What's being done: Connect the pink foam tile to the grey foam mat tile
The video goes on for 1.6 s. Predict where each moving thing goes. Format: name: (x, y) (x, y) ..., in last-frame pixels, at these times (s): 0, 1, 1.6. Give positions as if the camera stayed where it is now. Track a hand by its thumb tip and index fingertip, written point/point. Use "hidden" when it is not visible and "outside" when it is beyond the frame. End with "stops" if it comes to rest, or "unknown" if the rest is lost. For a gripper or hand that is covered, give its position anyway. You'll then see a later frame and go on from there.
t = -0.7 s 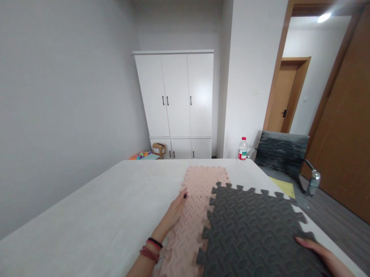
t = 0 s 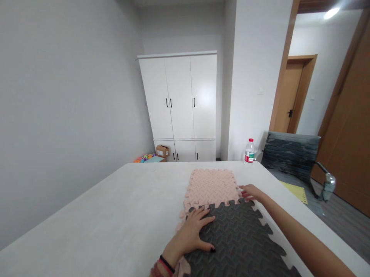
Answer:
grey foam mat tile: (234, 240) (247, 267) (247, 267)
pink foam mat tile: (213, 186) (166, 238) (297, 264)
right hand: (240, 186)/(242, 190) (213, 207)/(201, 200) (327, 250)/(313, 239)

